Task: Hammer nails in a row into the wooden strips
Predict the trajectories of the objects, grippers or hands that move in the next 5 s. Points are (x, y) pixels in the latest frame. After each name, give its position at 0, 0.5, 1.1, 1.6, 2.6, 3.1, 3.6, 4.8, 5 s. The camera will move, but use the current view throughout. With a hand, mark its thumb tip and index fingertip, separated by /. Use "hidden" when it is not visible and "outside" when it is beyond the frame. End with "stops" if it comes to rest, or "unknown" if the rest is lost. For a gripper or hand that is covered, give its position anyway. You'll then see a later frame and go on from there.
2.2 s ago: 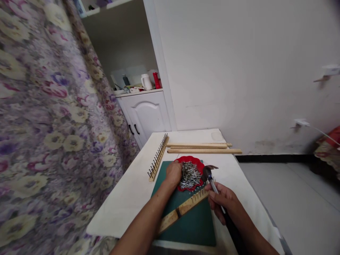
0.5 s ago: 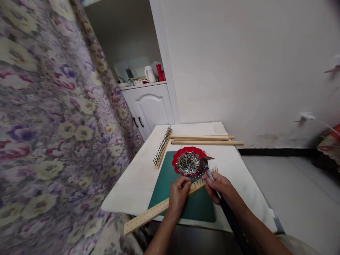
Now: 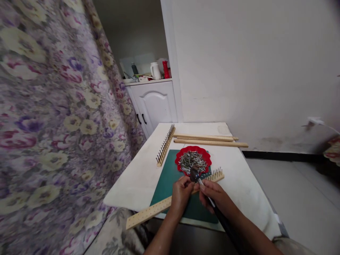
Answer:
claw hammer with black handle: (212, 203) (210, 203) (214, 200) (209, 202) (221, 195) (220, 196) (218, 196) (221, 199) (221, 199)
small metal nail: hidden hidden hidden hidden hidden (187, 156) (200, 176) (194, 186) (194, 186)
left hand: (193, 184)/(194, 186) (192, 184)/(194, 186) (193, 184)/(194, 186) (192, 185)/(194, 186) (183, 157)/(184, 159) (187, 156)/(188, 158) (199, 173)/(199, 175) (194, 187)/(196, 189) (194, 187)/(196, 189)
right hand: (200, 184)/(199, 190) (198, 186)/(197, 191) (204, 183)/(201, 187) (198, 187)/(197, 192) (211, 176)/(207, 181) (209, 177)/(207, 181) (205, 182)/(206, 177) (208, 180)/(209, 178) (208, 180)/(209, 178)

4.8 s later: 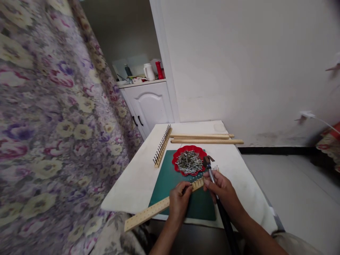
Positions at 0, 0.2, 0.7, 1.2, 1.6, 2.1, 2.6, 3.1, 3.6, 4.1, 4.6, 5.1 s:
claw hammer with black handle: (217, 197) (217, 197) (213, 204) (208, 204) (208, 205) (211, 204) (207, 205) (228, 187) (227, 186) (227, 187) (217, 191) (217, 194)
small metal nail: hidden hidden hidden hidden hidden hidden hidden hidden hidden hidden (200, 168) (201, 181)
left hand: (191, 187)/(193, 188) (192, 186)/(193, 188) (192, 186)/(195, 190) (191, 187)/(193, 192) (191, 188)/(193, 192) (191, 188)/(193, 191) (191, 187)/(192, 193) (191, 167)/(194, 167) (199, 160)/(201, 162) (196, 160)/(198, 161) (198, 166)/(196, 165) (201, 184)/(202, 186)
right hand: (204, 179)/(205, 177) (204, 179)/(205, 177) (200, 188)/(199, 192) (196, 192)/(196, 197) (197, 192)/(196, 197) (199, 190)/(197, 193) (196, 193)/(195, 198) (219, 168)/(215, 172) (219, 168)/(214, 172) (218, 168)/(214, 172) (206, 174)/(207, 172) (204, 180)/(206, 175)

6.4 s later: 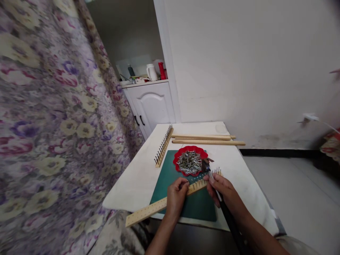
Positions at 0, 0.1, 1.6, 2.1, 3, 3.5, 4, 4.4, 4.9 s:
claw hammer with black handle: (219, 196) (218, 196) (204, 204) (215, 197) (229, 186) (227, 188) (220, 191) (219, 191) (216, 197)
small metal nail: hidden hidden hidden hidden hidden hidden (193, 163) (205, 178) (201, 182)
left hand: (188, 184)/(189, 186) (188, 184)/(189, 186) (188, 187)/(190, 190) (188, 187)/(190, 187) (196, 161)/(197, 163) (194, 160)/(195, 161) (191, 164)/(193, 165) (203, 178)/(205, 181) (200, 185)/(200, 185)
right hand: (210, 177)/(206, 180) (209, 177)/(205, 180) (193, 189)/(191, 194) (206, 179)/(201, 182) (222, 166)/(216, 169) (219, 168)/(215, 170) (209, 172)/(209, 173) (208, 171)/(209, 170) (204, 179)/(204, 178)

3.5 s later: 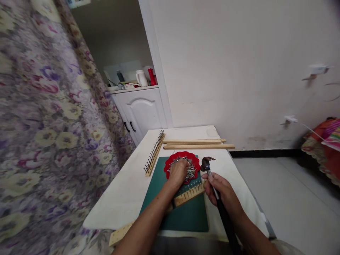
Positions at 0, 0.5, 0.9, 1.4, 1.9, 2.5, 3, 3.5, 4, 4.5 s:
claw hammer with black handle: (217, 198) (210, 200) (210, 201) (206, 208) (207, 210) (206, 211) (199, 221) (197, 222) (203, 215) (213, 204)
small metal nail: hidden (184, 171) (195, 187) (191, 193) (179, 199) (182, 199) (182, 199) (181, 201) (182, 199) hidden
left hand: (185, 167)/(187, 169) (183, 173)/(185, 174) (193, 188)/(195, 191) (190, 195)/(190, 195) (177, 199)/(179, 201) (181, 199)/(183, 203) (181, 200)/(182, 207) (180, 202)/(181, 208) (180, 201)/(183, 204) (182, 177)/(183, 177)
right hand: (209, 176)/(205, 179) (199, 181)/(200, 181) (198, 180)/(200, 178) (194, 189)/(194, 188) (194, 190)/(196, 190) (194, 193)/(195, 192) (187, 203)/(186, 209) (185, 205)/(184, 212) (192, 196)/(190, 201) (204, 181)/(200, 185)

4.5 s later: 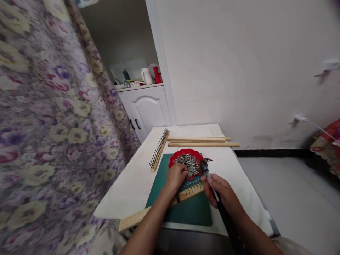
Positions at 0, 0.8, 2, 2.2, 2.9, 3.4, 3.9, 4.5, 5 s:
claw hammer with black handle: (217, 198) (214, 198) (210, 204) (209, 204) (196, 211) (195, 212) (200, 210) (222, 195) (225, 191)
wooden strip with a dark knot, partly nailed: (180, 196) (180, 196) (180, 196) (180, 196) (180, 196) (180, 196) (180, 196) (180, 196) (186, 193)
small metal nail: hidden (196, 181) (180, 192) (181, 192) (182, 192) (182, 193) (183, 192) hidden hidden
left hand: (186, 172)/(186, 173) (193, 184)/(195, 188) (180, 192)/(180, 195) (180, 191)/(181, 195) (180, 193)/(182, 195) (181, 194)/(181, 199) (181, 194)/(182, 194) (181, 202)/(182, 196) (184, 178)/(188, 177)
right hand: (208, 176)/(204, 180) (202, 178)/(203, 179) (198, 187)/(199, 186) (197, 187)/(199, 187) (186, 196)/(185, 203) (185, 197)/(185, 203) (189, 193)/(187, 197) (213, 173)/(207, 174) (217, 170)/(211, 172)

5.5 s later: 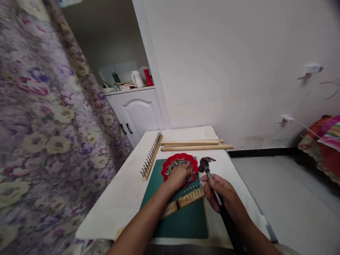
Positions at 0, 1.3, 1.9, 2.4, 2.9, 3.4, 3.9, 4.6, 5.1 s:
claw hammer with black handle: (217, 198) (213, 212) (211, 213) (207, 219) (199, 225) (199, 225) (200, 224) (203, 221) (221, 204)
left hand: (188, 176)/(189, 178) (181, 201)/(182, 203) (183, 201)/(183, 203) (183, 202)/(184, 205) (182, 204)/(184, 207) (182, 204)/(184, 209) (183, 204)/(184, 209) (183, 205)/(185, 208) (176, 187)/(179, 187)
right hand: (210, 178)/(204, 180) (202, 188)/(198, 191) (200, 191)/(196, 194) (195, 201)/(192, 205) (188, 209)/(187, 215) (188, 208)/(186, 215) (190, 206)/(187, 212) (191, 205)/(186, 211) (213, 181)/(207, 183)

